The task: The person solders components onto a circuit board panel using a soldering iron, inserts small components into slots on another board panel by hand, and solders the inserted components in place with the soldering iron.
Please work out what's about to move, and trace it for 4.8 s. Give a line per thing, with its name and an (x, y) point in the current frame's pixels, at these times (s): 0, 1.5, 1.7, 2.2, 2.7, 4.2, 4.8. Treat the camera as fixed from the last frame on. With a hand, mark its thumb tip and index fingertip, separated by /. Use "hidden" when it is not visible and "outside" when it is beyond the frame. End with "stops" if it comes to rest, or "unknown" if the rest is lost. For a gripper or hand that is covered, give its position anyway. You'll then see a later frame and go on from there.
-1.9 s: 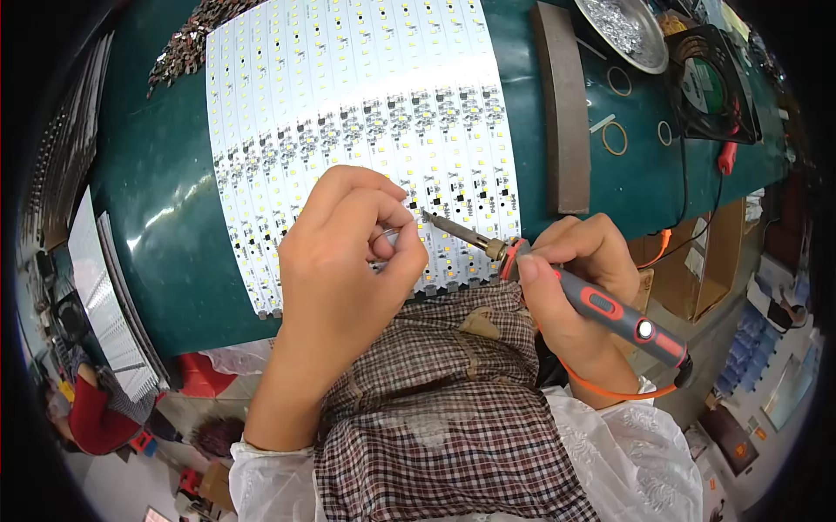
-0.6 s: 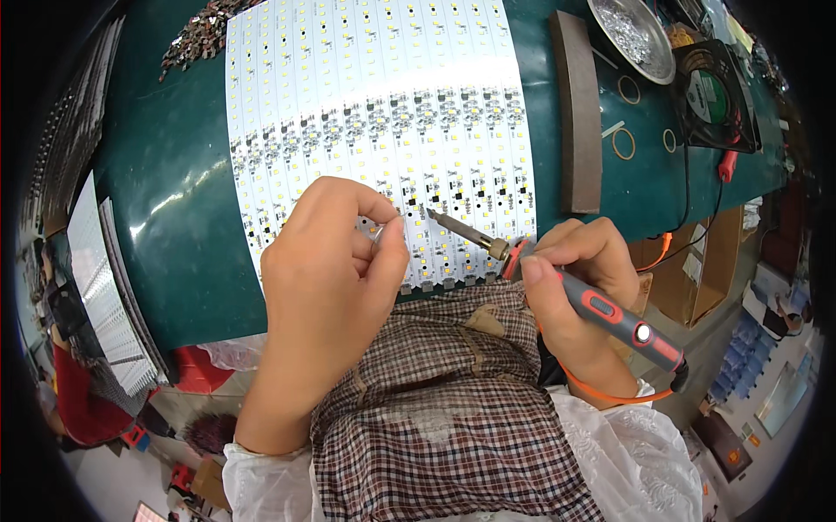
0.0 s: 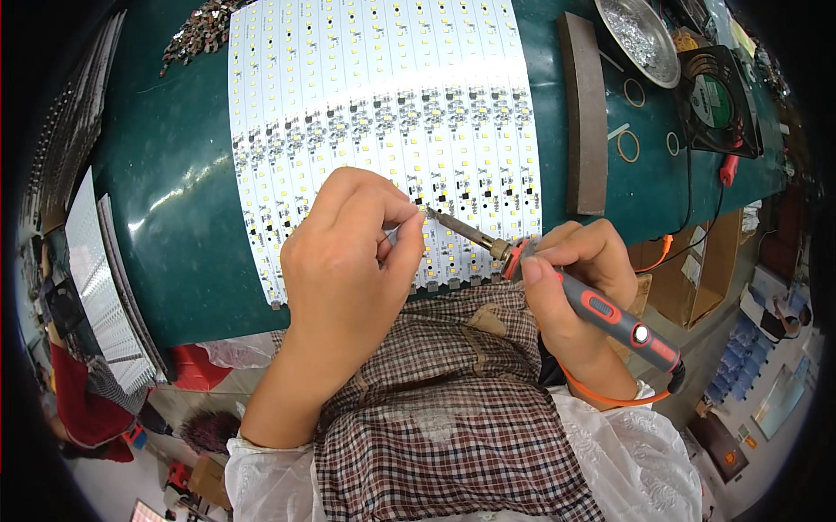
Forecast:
gray and red soldering iron: (559, 283) (582, 281) (580, 283) (578, 280) (579, 280) (538, 288) (523, 287)
thin solder wire: (393, 231) (357, 241) (388, 239) (420, 226) (379, 228) (375, 236) (349, 243)
left hand: (404, 218)/(401, 219) (380, 231)/(371, 232) (405, 226)/(402, 226) (424, 214)/(423, 217) (393, 224)/(389, 221) (386, 230)/(383, 231) (364, 233)/(355, 235)
right hand: (515, 263)/(549, 260) (553, 253)/(582, 259) (550, 253)/(578, 259) (549, 253)/(576, 258) (550, 253)/(577, 258) (496, 271)/(530, 267) (478, 271)/(516, 264)

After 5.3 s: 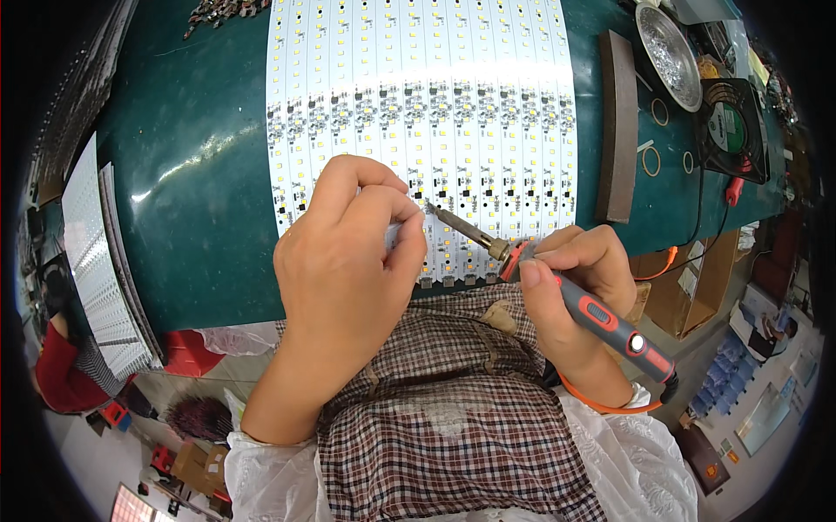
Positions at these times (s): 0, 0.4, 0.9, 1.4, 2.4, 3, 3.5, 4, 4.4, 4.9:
gray and red soldering iron: (555, 284) (554, 286) (549, 288) (534, 284) (540, 286) (514, 285) (514, 286) (518, 287) (491, 285) (489, 284)
thin solder wire: (396, 224) (397, 225) (362, 228) (372, 227) (340, 234) (349, 228) (314, 236) (278, 244) (314, 235) (330, 231)
left hand: (405, 216)/(404, 216) (404, 218)/(405, 215) (376, 220)/(370, 221) (379, 217)/(377, 218) (351, 226)/(343, 228) (358, 220)/(352, 221) (364, 225)/(353, 226) (295, 228)/(289, 224) (331, 227)/(317, 227) (339, 226)/(327, 226)
right hand: (511, 268)/(549, 263) (512, 270)/(550, 265) (506, 276)/(546, 264) (488, 273)/(529, 263) (494, 272)/(536, 259) (466, 273)/(506, 262) (469, 275)/(509, 265) (474, 276)/(517, 264) (445, 275)/(485, 263) (445, 273)/(487, 265)

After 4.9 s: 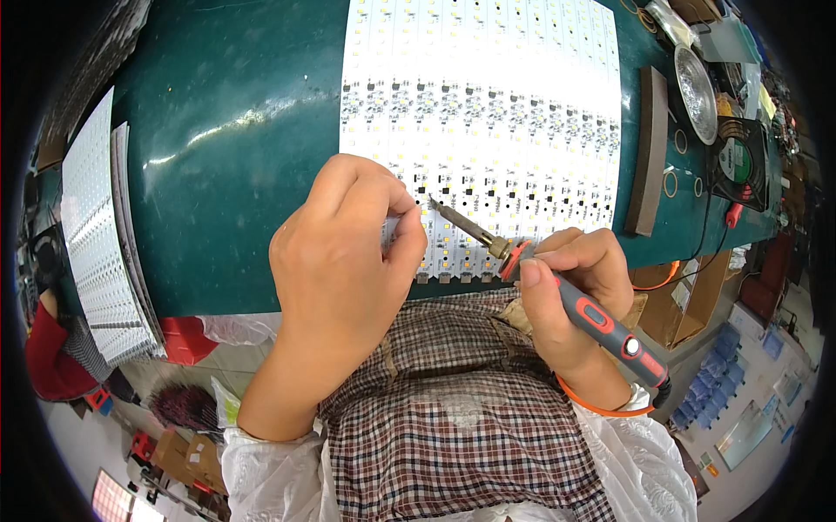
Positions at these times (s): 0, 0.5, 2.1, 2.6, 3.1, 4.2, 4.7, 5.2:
gray and red soldering iron: (553, 281) (556, 282) (535, 281) (535, 281) (535, 281) (512, 280) stops
thin solder wire: (395, 218) (381, 219) (350, 222) (331, 225) (369, 216) (347, 216) (334, 216) (311, 223)
left hand: (402, 214)/(394, 212) (390, 209)/(388, 207) (361, 214)/(359, 212) (348, 214)/(342, 211) (375, 209)/(370, 207) (358, 208)/(355, 205) (356, 210)/(347, 207) (333, 216)/(320, 218)
right hand: (512, 269)/(550, 263) (516, 269)/(554, 263) (496, 269)/(534, 262) (496, 269)/(533, 258) (496, 269)/(533, 258) (468, 272)/(507, 257) stops

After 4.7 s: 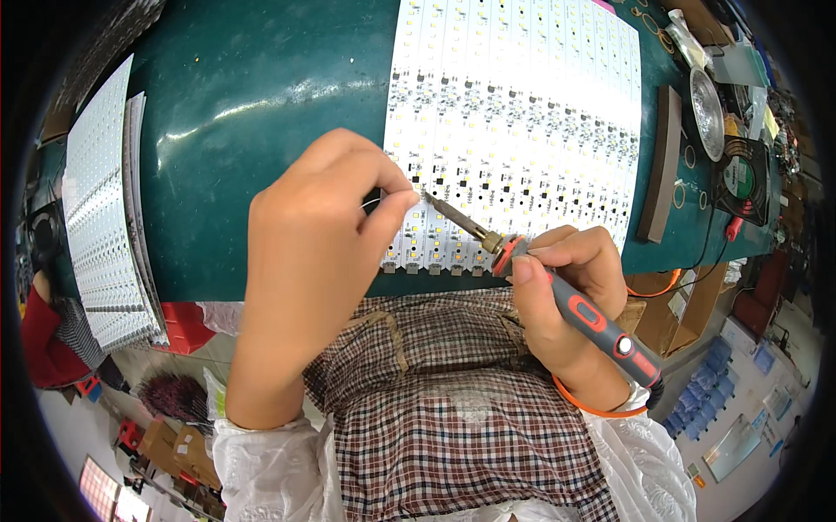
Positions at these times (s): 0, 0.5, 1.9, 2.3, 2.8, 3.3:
gray and red soldering iron: (545, 275) (547, 276) (525, 275) (551, 265) (675, 208) (720, 252)
thin solder wire: (371, 202) (347, 207) (365, 201) (322, 270) hidden hidden
white LED circuit panel with tan back: (521, 108) (521, 108) (521, 108) (521, 108) (519, 113) (576, 101)
left hand: (393, 198)/(386, 194) (370, 202)/(359, 203) (378, 201)/(370, 201) (337, 170)/(330, 168) (380, 219)/(360, 164) (380, 226)/(348, 189)
right hand: (503, 269)/(542, 256) (506, 269)/(544, 253) (482, 267)/(520, 254) (511, 252)/(547, 241) (660, 165)/(677, 146) (695, 205)/(725, 200)

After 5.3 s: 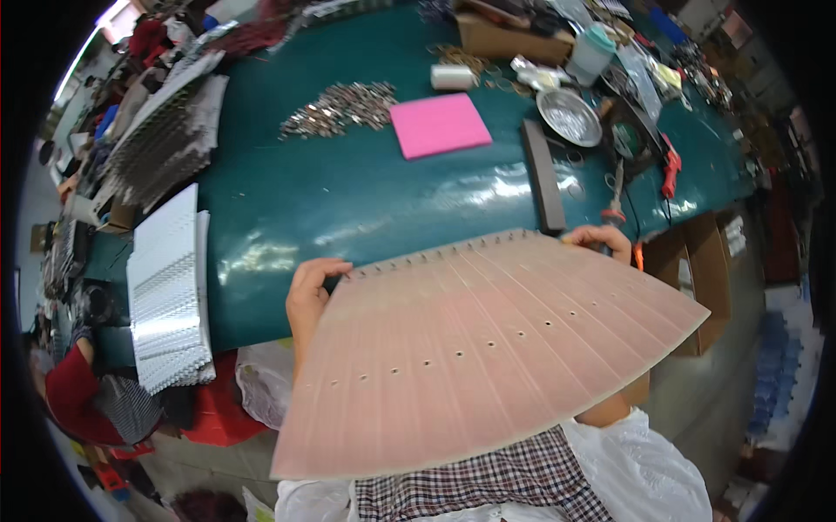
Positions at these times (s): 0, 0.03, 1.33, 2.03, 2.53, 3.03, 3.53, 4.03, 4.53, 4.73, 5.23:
gray and red soldering iron: (614, 224) (609, 222) (615, 207) (627, 194) (598, 176) (603, 172) stops
thin solder wire: hidden hidden (219, 205) (240, 270) (223, 298) (199, 342) (171, 416) (257, 296) (301, 264) (303, 266) (299, 256)
white LED circuit panel with tan back: (477, 333) (474, 326) (124, 84) (188, 85) (155, 109) stops
white LED circuit panel with tan back: (165, 287) (165, 287) (165, 287) (165, 287) (165, 287) (180, 279) (175, 223) (416, 201) (430, 216) (413, 217) (413, 217)
small metal connector: hidden hidden hidden hidden hidden hidden hidden hidden hidden (291, 142) (316, 159)
left hand: (340, 282)/(339, 266) (334, 284)/(335, 267) (128, 106)/(139, 115) (150, 122)/(157, 129) (197, 340)/(171, 334) (212, 315)/(202, 333) (89, 381)/(86, 365) (211, 177)/(231, 178) (283, 143)/(281, 143) (289, 146)/(285, 149) (313, 161)/(310, 158)
right hand: (558, 251)/(587, 231) (555, 247)/(584, 229) (572, 179)/(598, 152) (605, 188)/(632, 163) (614, 180)/(595, 157) (638, 190)/(621, 157) (514, 190)/(522, 118) (508, 152)/(509, 146) (517, 186)/(518, 156) (486, 156)/(482, 129) (389, 129)/(392, 127)

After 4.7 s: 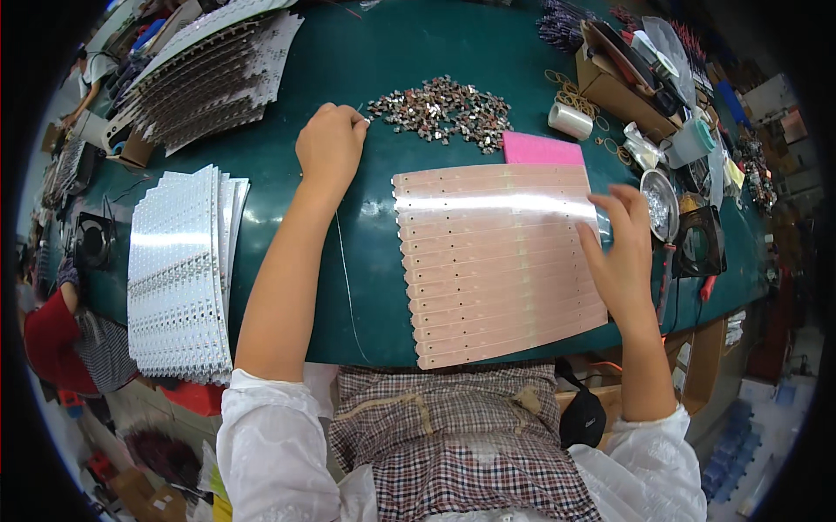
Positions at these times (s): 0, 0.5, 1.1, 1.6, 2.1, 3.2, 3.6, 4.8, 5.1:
thin solder wire: (345, 268) (356, 269) (375, 279) (376, 282) (377, 279) (373, 274) (367, 273) (364, 285) (376, 290)
small metal connector: (367, 120) (406, 159) (439, 164) stops
small metal connector: hidden (480, 143) (484, 144) (492, 128) (494, 126) (442, 175) stops
small metal connector: hidden hidden hidden hidden hidden hidden (421, 147) (417, 172) (441, 190)
left hand: (362, 122)/(356, 124) (399, 159)/(394, 152) (435, 161)/(425, 160) (430, 158)/(419, 158) (431, 156)/(422, 154) (437, 140)/(434, 134) (418, 153)/(407, 145) (409, 175)/(402, 169) (433, 189)/(423, 181)
right hand: (591, 227)/(599, 199) (487, 146)/(490, 144) (489, 147)/(492, 141) (499, 134)/(492, 120) (502, 132)/(496, 119) (450, 174)/(449, 170) (449, 176)/(449, 172) (481, 139)/(478, 130) (482, 132)/(485, 131)

